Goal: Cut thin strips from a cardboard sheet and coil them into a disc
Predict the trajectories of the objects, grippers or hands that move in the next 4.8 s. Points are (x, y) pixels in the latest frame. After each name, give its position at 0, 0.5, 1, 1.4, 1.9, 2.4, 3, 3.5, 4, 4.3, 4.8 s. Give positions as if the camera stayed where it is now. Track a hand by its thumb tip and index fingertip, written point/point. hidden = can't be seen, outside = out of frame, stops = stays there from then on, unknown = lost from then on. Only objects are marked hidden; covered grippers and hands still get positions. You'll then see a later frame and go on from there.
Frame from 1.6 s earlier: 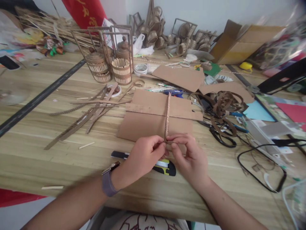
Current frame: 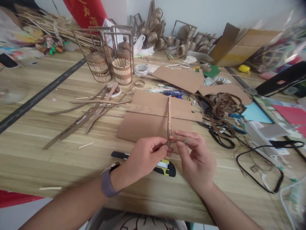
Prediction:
corrugated cardboard strip: (169, 131) (171, 132) (169, 132) (168, 134) (167, 137) (167, 136) (166, 138) (167, 139) (166, 138) (167, 139) (167, 141)
thin brown paper liner strip: hidden (181, 142) (182, 145) (185, 147) (179, 149) (183, 139) (181, 149) (184, 137) (184, 144) (187, 141) (190, 143)
left hand: (170, 148)/(174, 153) (176, 146)/(179, 151) (175, 145)/(178, 151) (177, 146)/(180, 148) (169, 145)/(170, 153) (172, 147)/(174, 153) (166, 145)/(166, 156) (166, 146)/(164, 157) (172, 143)/(177, 149) (170, 144)/(176, 150) (173, 145)/(178, 149)
right hand: (176, 142)/(175, 144) (177, 143)/(177, 144) (171, 145)/(169, 144) (174, 146)/(172, 147) (169, 148)/(167, 147) (173, 143)/(171, 142) (168, 148)/(170, 148) (177, 139)/(177, 140) (171, 145)/(169, 144) (174, 144)/(170, 142) (176, 145)/(173, 145)

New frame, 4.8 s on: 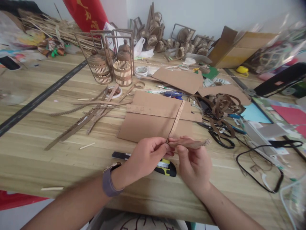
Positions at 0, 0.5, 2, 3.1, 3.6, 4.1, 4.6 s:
corrugated cardboard strip: (168, 141) (167, 140) (169, 143) (167, 144) (167, 152) (164, 157) (158, 164)
thin brown paper liner strip: (190, 143) (191, 144) (202, 138) (199, 135) (210, 139) (219, 140) (229, 144)
left hand: (173, 144)/(178, 149) (173, 144)/(176, 150) (174, 148)/(176, 155) (174, 144)/(177, 150) (175, 145)/(177, 153) (178, 149)/(176, 157) (175, 148)/(175, 157)
right hand: (176, 144)/(173, 144) (170, 148)/(170, 145) (178, 142)/(175, 141) (171, 146)/(170, 144) (175, 144)/(173, 143) (179, 141)/(177, 143) (177, 142)/(174, 142)

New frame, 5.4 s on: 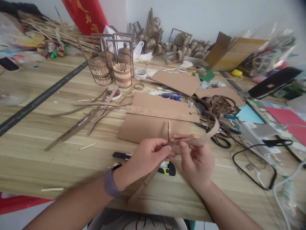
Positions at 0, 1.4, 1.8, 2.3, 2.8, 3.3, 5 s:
corrugated cardboard strip: (156, 166) (153, 170) (153, 172) (151, 177) (148, 179) (144, 183) (156, 201)
thin brown paper liner strip: (211, 134) (193, 137) (203, 134) (213, 136) (215, 133) (208, 127) outside
left hand: (177, 148)/(175, 154) (173, 143)/(174, 151) (175, 144)/(177, 148) (175, 146)/(177, 150) (175, 146)/(178, 152) (172, 145)/(177, 148) (180, 153)/(177, 163)
right hand: (178, 143)/(178, 143) (171, 143)/(174, 147) (173, 144)/(174, 143) (176, 143)/(174, 143) (178, 142)/(177, 140) (177, 141)/(176, 138) outside

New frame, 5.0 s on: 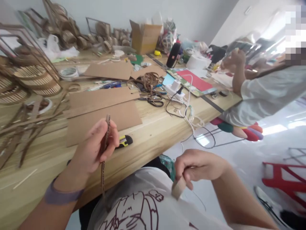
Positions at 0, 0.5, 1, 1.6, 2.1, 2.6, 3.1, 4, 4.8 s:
corrugated cardboard strip: (103, 163) (110, 158) (111, 162) (120, 153) (101, 175) (105, 177) (87, 188) (39, 126) (50, 116)
thin brown paper liner strip: (179, 188) (199, 189) hidden hidden hidden hidden hidden hidden hidden
left hand: (109, 121)/(114, 130) (118, 131)/(125, 128) (127, 137)/(131, 135) (129, 138)/(134, 138) (117, 132)/(122, 137) (116, 127)/(119, 137) (113, 124)/(116, 134) (100, 119)/(105, 120) (97, 116)/(103, 122)
right hand: (180, 174)/(173, 177) (183, 185)/(183, 186) (189, 172)/(187, 172) (137, 132)/(139, 132) (118, 124)/(122, 125) (119, 128)/(122, 129) (116, 128)/(113, 124) (109, 122)/(106, 117) (107, 126)/(108, 126)

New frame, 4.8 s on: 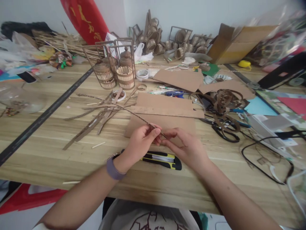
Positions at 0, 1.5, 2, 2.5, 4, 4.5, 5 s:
corrugated cardboard strip: (128, 111) (164, 124) (161, 121) (163, 115) stops
long cardboard strip: (88, 126) (88, 126) (88, 126) (88, 126) (157, 95) (134, 149) (127, 162)
left hand: (163, 127)/(161, 132) (140, 118)/(143, 115) (133, 115)/(127, 110) (131, 118)/(130, 113) (166, 115)/(159, 119) (181, 124)/(179, 124) (171, 131)/(167, 136)

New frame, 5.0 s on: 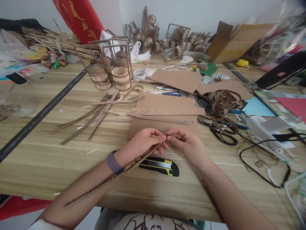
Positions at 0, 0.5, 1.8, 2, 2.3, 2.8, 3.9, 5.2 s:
long cardboard strip: (122, 172) (132, 169) (136, 167) (136, 169) (133, 168) (136, 166) (141, 161) (133, 168)
left hand: (169, 136)/(165, 141) (169, 136)/(164, 144) (169, 141)/(163, 151) (168, 142)/(163, 150) (168, 140)/(162, 148) (168, 141)/(165, 147) (171, 147)/(164, 153) (171, 143)/(165, 150)
right hand: (166, 137)/(165, 136) (167, 140)/(165, 141) (164, 145)/(162, 145) (164, 145)/(163, 146) (165, 143)/(165, 145) (167, 141)/(162, 141) (160, 149)/(166, 151) (166, 143)/(163, 144)

